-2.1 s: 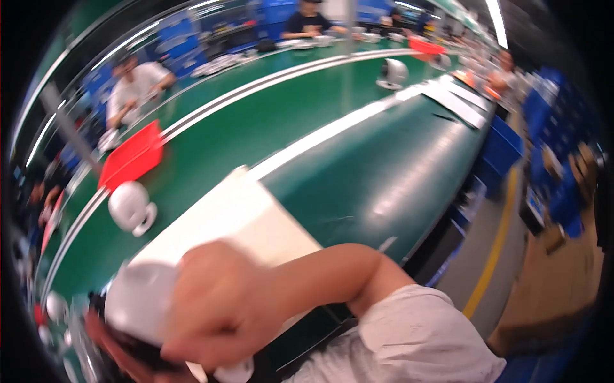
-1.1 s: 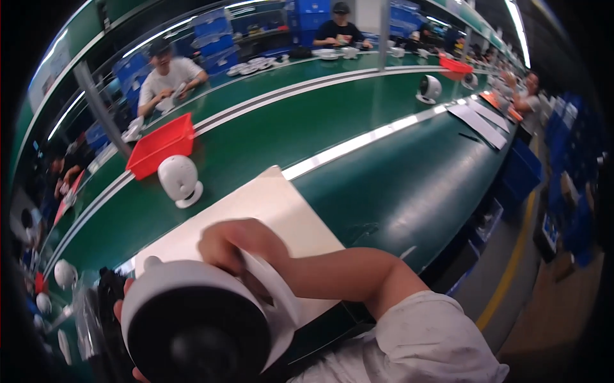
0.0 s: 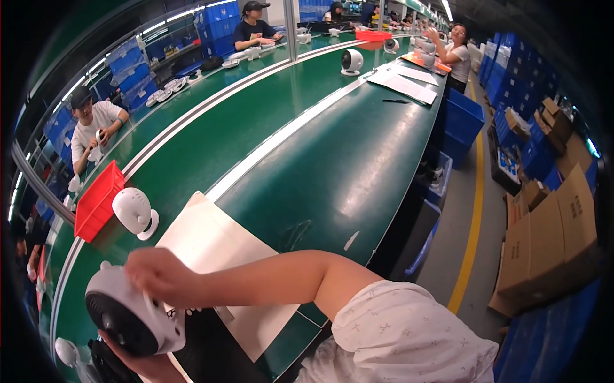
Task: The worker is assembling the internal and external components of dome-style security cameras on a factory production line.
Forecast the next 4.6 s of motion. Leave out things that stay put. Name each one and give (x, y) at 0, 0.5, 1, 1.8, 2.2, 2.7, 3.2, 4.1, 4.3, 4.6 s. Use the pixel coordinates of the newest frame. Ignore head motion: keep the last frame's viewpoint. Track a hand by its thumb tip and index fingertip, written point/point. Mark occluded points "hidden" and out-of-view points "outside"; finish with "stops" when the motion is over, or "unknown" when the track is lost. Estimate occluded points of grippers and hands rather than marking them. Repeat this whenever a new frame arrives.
white dome camera with black face: (132, 311) (122, 333) outside (141, 365) (74, 299) (222, 129) (278, 93) stops
white dome camera with black face: (134, 212) (134, 212) (134, 212) (134, 212) (134, 212) (134, 212) (134, 212) (113, 340) (117, 357) (132, 364)
left hand: (100, 339)/(105, 315) (104, 346)/(102, 321) outside outside/(89, 377) outside/(97, 339) (194, 346)/(155, 305) (200, 344)/(162, 307) (189, 362)/(90, 358) outside/(89, 326) outside/(106, 318)
right hand: (127, 276)/(142, 282) (122, 322)/(96, 280) outside outside/(106, 303) (189, 290)/(129, 205) (231, 133)/(246, 101) (252, 129)/(255, 100) (147, 350)/(112, 283) (169, 373)/(105, 315) (184, 365)/(130, 331)

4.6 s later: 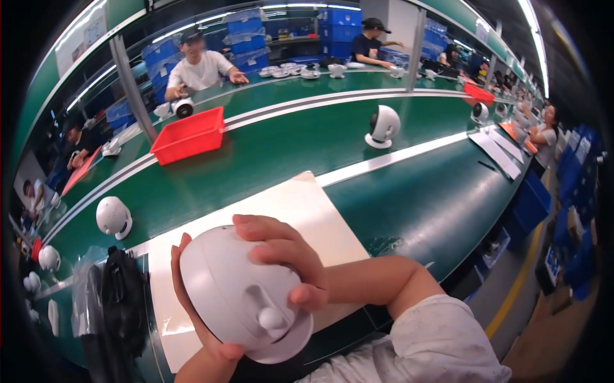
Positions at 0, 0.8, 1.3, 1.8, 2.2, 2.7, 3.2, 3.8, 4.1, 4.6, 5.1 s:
white dome camera with black face: (242, 287) (258, 279) (262, 280) (272, 284) (251, 292) (221, 305) (217, 282) (228, 253) (206, 246) (269, 210) (342, 211)
left hand: (219, 328)/(203, 233) (270, 294)/(240, 238) (284, 325)/(181, 240) (297, 283)/(194, 228) (235, 331)/(169, 271) (276, 367)/(204, 256) (257, 350)/(168, 248) (196, 292)/(152, 235) (167, 269)/(148, 239) (175, 292)/(192, 260) (287, 378)/(292, 374)
right hand: (298, 307)/(251, 254) (276, 319)/(232, 298) (268, 235)/(215, 217) (280, 247)/(226, 230) (295, 253)/(243, 237) (329, 328)/(291, 330) (292, 319)/(244, 243) (264, 246)/(232, 190) (238, 250)/(218, 186) (328, 143)/(288, 140) (405, 172)/(361, 163)

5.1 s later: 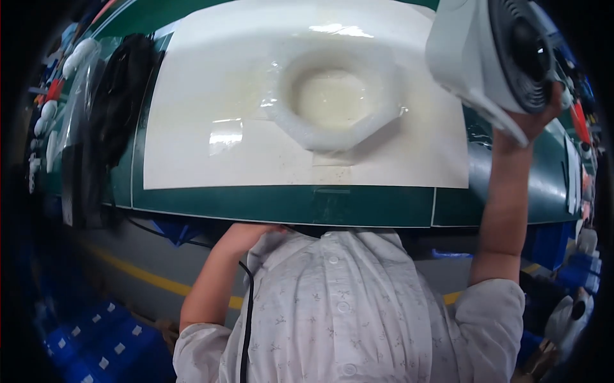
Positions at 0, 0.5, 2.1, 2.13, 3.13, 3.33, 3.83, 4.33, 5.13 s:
white dome camera with black face: (489, 59) (498, 110) (480, 85) (480, 85) (480, 85) (480, 85) (480, 85) (480, 85) (456, 78)
left hand: (283, 229)/(291, 225) (282, 220)/(293, 204) (237, 248)/(265, 239) stops
right hand: (558, 94)/(523, 41) (514, 109)/(476, 83) (527, 230)/(547, 212) (528, 232)/(547, 215) (551, 232)/(567, 216) (554, 234)/(567, 220) (512, 123)/(521, 101) (446, 54)/(436, 29) (422, 4)/outside

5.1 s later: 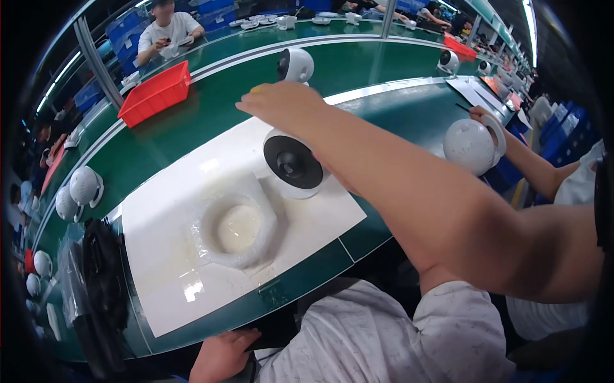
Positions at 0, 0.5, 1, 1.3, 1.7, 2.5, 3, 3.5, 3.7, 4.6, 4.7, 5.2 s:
white dome camera with black face: (296, 161) (292, 161) (294, 161) (297, 159) (279, 148) (284, 163) stops
white dome camera with black face: (296, 66) (296, 66) (296, 66) (296, 66) (296, 66) (296, 66) (212, 218) (220, 228) (227, 219) (236, 220) stops
black sheet of adhesive rubber pads: (273, 327) (274, 328) (276, 326) (274, 328) (268, 335) (262, 336) (261, 337) (268, 331) (269, 330) (268, 326) (265, 327) (262, 323)
left hand: (246, 350)/(258, 336) (247, 349)/(260, 336) (248, 349)/(262, 335) (248, 350)/(258, 335) (238, 359)/(244, 342) (240, 346)/(244, 330) (234, 345)/(241, 329) (246, 336)/(253, 321) (248, 337)/(254, 322) (245, 339)/(249, 325) (241, 341)/(245, 327) (233, 336)/(239, 318)
right hand: (256, 122)/(246, 112) (287, 148)/(280, 126) (289, 144)/(283, 133) (288, 142)/(281, 131) (186, 186)/(167, 193) (267, 234)/(243, 226) (239, 175)/(238, 166) (244, 223)/(242, 187) (245, 215)/(244, 179) (313, 194)/(307, 180) (320, 181)/(315, 169) (294, 177)/(290, 162)

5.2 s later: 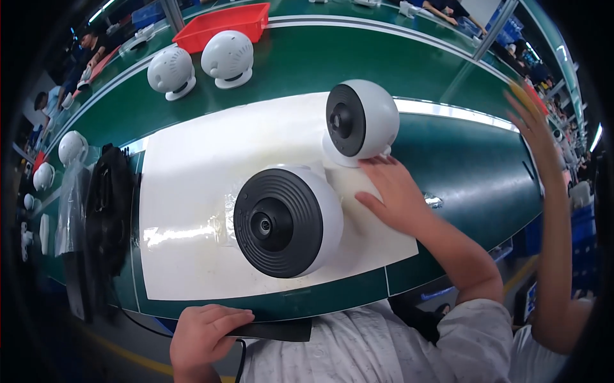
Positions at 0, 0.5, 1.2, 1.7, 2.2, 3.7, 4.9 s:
white dome camera with black face: (362, 120) (378, 118) (408, 65) (421, 65) stops
white dome camera with black face: (287, 222) (287, 222) (287, 222) (287, 222) (277, 212) (246, 227) (247, 229)
white dome camera with black face: (227, 57) (227, 57) (227, 57) (227, 57) (227, 57) (313, 63) (391, 101)
white dome camera with black face: (172, 72) (172, 72) (172, 72) (172, 72) (172, 72) (172, 72) (265, 52)
black sheet of adhesive rubber pads: (271, 329) (270, 324) (256, 326) (244, 328) (258, 342) (259, 299) (251, 289)
left hand: (234, 331)/(248, 317) (232, 326)/(248, 311) (228, 324)/(239, 315) (198, 335)/(194, 319) (222, 336)/(222, 333) (236, 294)/(233, 284) (230, 296)/(220, 287)
right hand: (359, 179)/(360, 159) (410, 102)/(400, 104) (386, 86)/(389, 84) (357, 187)/(338, 152) (317, 198)/(308, 149) (322, 70)/(327, 62) (262, 38)/(269, 27)

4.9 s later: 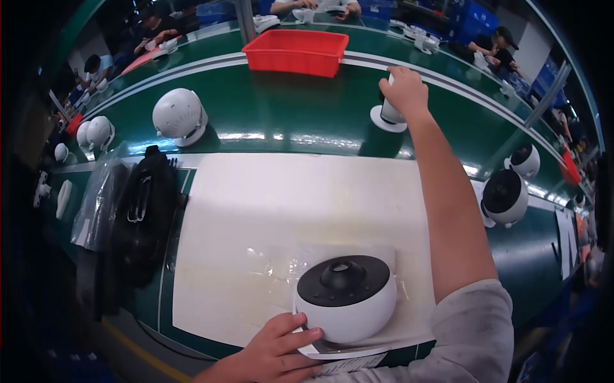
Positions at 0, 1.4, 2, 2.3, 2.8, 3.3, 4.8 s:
white dome camera with black face: (345, 299) (330, 287) (336, 282) (334, 308) (339, 302) stops
white dome camera with black face: (393, 101) (465, 99) (434, 122) (468, 166) stops
black sheet of adhesive rubber pads: (345, 364) (330, 360) (329, 355) (308, 364) outside outside outside
left hand: (315, 366)/(310, 359) (305, 353)/(304, 344) (301, 351)/(300, 339) (274, 357)/(274, 347) outside outside/(331, 378) outside
right hand: (384, 82)/(390, 70) (493, 123)/(477, 101) (419, 115)/(439, 93) (381, 316)/(391, 280) outside (532, 364)/(544, 355) outside/(370, 370)

